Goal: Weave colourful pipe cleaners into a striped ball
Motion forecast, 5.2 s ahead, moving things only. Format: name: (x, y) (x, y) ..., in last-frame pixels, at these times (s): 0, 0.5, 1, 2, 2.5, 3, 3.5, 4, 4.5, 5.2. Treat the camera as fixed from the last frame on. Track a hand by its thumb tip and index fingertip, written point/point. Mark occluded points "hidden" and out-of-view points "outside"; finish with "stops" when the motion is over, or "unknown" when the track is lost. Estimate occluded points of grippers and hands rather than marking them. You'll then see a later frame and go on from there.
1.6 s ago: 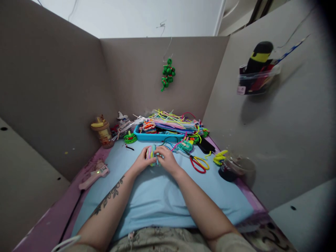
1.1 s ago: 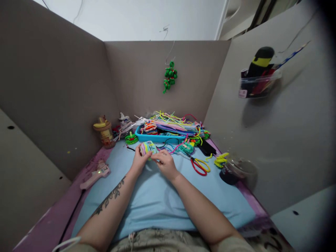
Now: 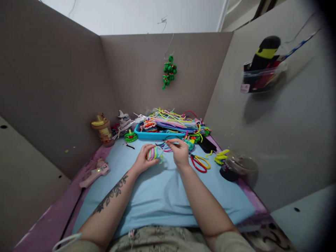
striped pipe cleaner ball: (153, 154) (162, 160) (151, 151) (151, 152) (154, 161) (154, 157) (155, 158) (155, 155) (156, 157) (152, 153)
left hand: (158, 161)/(156, 147) (164, 171)/(164, 153) (156, 156)/(151, 143) (156, 157)/(151, 144) (156, 164)/(158, 151) (158, 166)/(158, 149) (160, 167)/(159, 148) (161, 164)/(156, 145) (160, 167)/(157, 147) (158, 160)/(151, 144)
right hand: (167, 142)/(168, 142) (162, 144)/(164, 144) (157, 151)/(158, 150) (156, 153)/(157, 155) (158, 156)/(160, 154) (159, 153)/(162, 150) (158, 150)/(163, 151) (157, 153)/(160, 151) (162, 149)/(156, 148) (160, 154)/(154, 153)

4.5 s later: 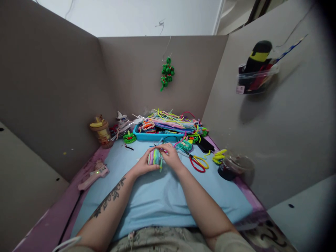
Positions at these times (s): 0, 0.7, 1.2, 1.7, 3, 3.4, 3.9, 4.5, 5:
striped pipe cleaner ball: (154, 158) (150, 154) (152, 155) (153, 156) (150, 155) (149, 154) (148, 151) (147, 149) (151, 156)
left hand: (159, 168)/(156, 148) (157, 161)/(150, 145) (158, 163)/(152, 146) (156, 163)/(152, 147) (157, 162)/(152, 147) (156, 160)/(151, 147) (154, 156)/(147, 145) (152, 153)/(144, 145) (157, 161)/(153, 149)
right hand: (160, 150)/(154, 149) (159, 154)/(153, 154) (161, 153)/(157, 153) (161, 155)/(156, 151) (155, 157)/(154, 154) (157, 155)/(156, 149) (160, 154)/(156, 154) (157, 159)/(153, 159) (156, 155)/(153, 152)

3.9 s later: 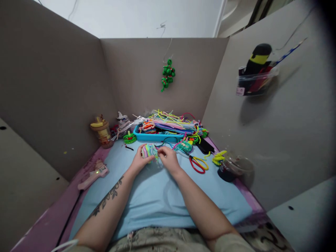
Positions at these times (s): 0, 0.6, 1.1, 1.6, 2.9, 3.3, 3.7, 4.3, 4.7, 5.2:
striped pipe cleaner ball: (149, 151) (147, 149) (151, 156) (152, 156) (147, 150) (148, 150) (151, 152) (153, 157) stops
left hand: (154, 156)/(147, 145) (152, 154)/(145, 145) (157, 161)/(154, 149) (158, 165)/(154, 148) (151, 153)/(145, 143) (153, 155)/(146, 144) (156, 158)/(150, 145) (158, 164)/(155, 148) stops
right hand: (160, 154)/(157, 154) (157, 159)/(153, 159) (156, 156)/(154, 152) (156, 155)/(156, 155) (154, 154)/(151, 152) (154, 154)/(151, 154) (162, 149)/(159, 147) (158, 155)/(157, 156) (158, 153)/(157, 155) (164, 147)/(165, 149)

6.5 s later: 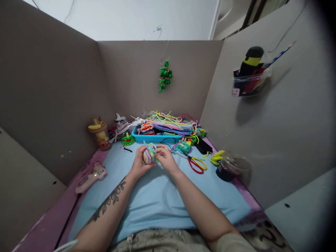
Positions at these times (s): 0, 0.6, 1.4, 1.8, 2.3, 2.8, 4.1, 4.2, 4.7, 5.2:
striped pipe cleaner ball: (149, 155) (153, 155) (154, 161) (154, 162) (152, 154) (152, 157) (154, 157) (155, 158) (153, 156) (152, 150)
left hand: (156, 163)/(148, 147) (147, 155)/(148, 155) (150, 159)/(148, 161) (149, 160)/(148, 162) (148, 154)/(145, 157) (149, 156)/(146, 158) (151, 158)/(148, 161) (151, 159)/(148, 162) (148, 155)/(140, 154) (145, 154)/(142, 151)
right hand: (154, 154)/(154, 154) (157, 159)/(155, 160) (159, 161)/(159, 156) (158, 161)/(159, 156) (158, 155)/(156, 152) (155, 160)/(156, 158) (157, 155)/(162, 153) (158, 155)/(164, 152) (161, 149)/(164, 149) (155, 155)/(159, 143)

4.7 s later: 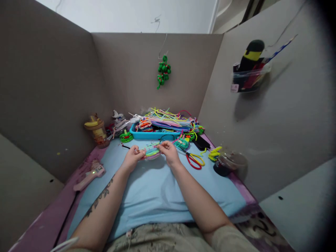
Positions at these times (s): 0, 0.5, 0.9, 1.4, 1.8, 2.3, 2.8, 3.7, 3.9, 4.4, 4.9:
striped pipe cleaner ball: (152, 153) (151, 147) (153, 148) (150, 150) (152, 150) (149, 154) (149, 152) (151, 149) (152, 150) (153, 159) (145, 150)
left hand: (146, 152)/(139, 151) (143, 151)/(140, 148) (141, 146)/(141, 146) (144, 149)/(147, 151) (142, 147)/(143, 145) (152, 161)/(148, 143) (153, 158)/(144, 142) (147, 151)/(146, 144) (147, 152)/(146, 145) (155, 170)/(153, 147) (148, 151)/(143, 143)
right hand: (159, 146)/(162, 146) (154, 152)/(157, 140) (154, 152)/(157, 143) (159, 147)/(157, 145) (160, 149)/(160, 145) (157, 151)/(157, 148) (152, 151)/(156, 148) (155, 151)/(156, 145) (156, 150)/(157, 146) (158, 151)/(156, 149) (162, 145)/(160, 146)

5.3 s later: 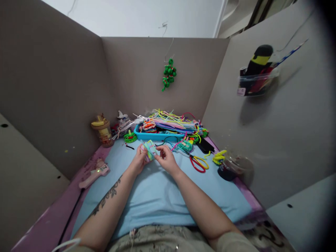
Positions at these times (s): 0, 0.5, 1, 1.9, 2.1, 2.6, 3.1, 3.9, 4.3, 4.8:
striped pipe cleaner ball: (149, 150) (149, 152) (150, 152) (152, 154) stops
left hand: (146, 147)/(147, 143) (154, 155)/(148, 143) (157, 159)/(150, 146) (158, 162)/(154, 146) stops
right hand: (155, 156)/(155, 150) (158, 154)/(155, 152) (157, 155)/(156, 155) (156, 155)/(159, 150) (156, 154)/(162, 149) (156, 154)/(155, 148) (157, 153)/(155, 147) (156, 156)/(156, 153) (157, 157)/(158, 159) (161, 156)/(157, 155)

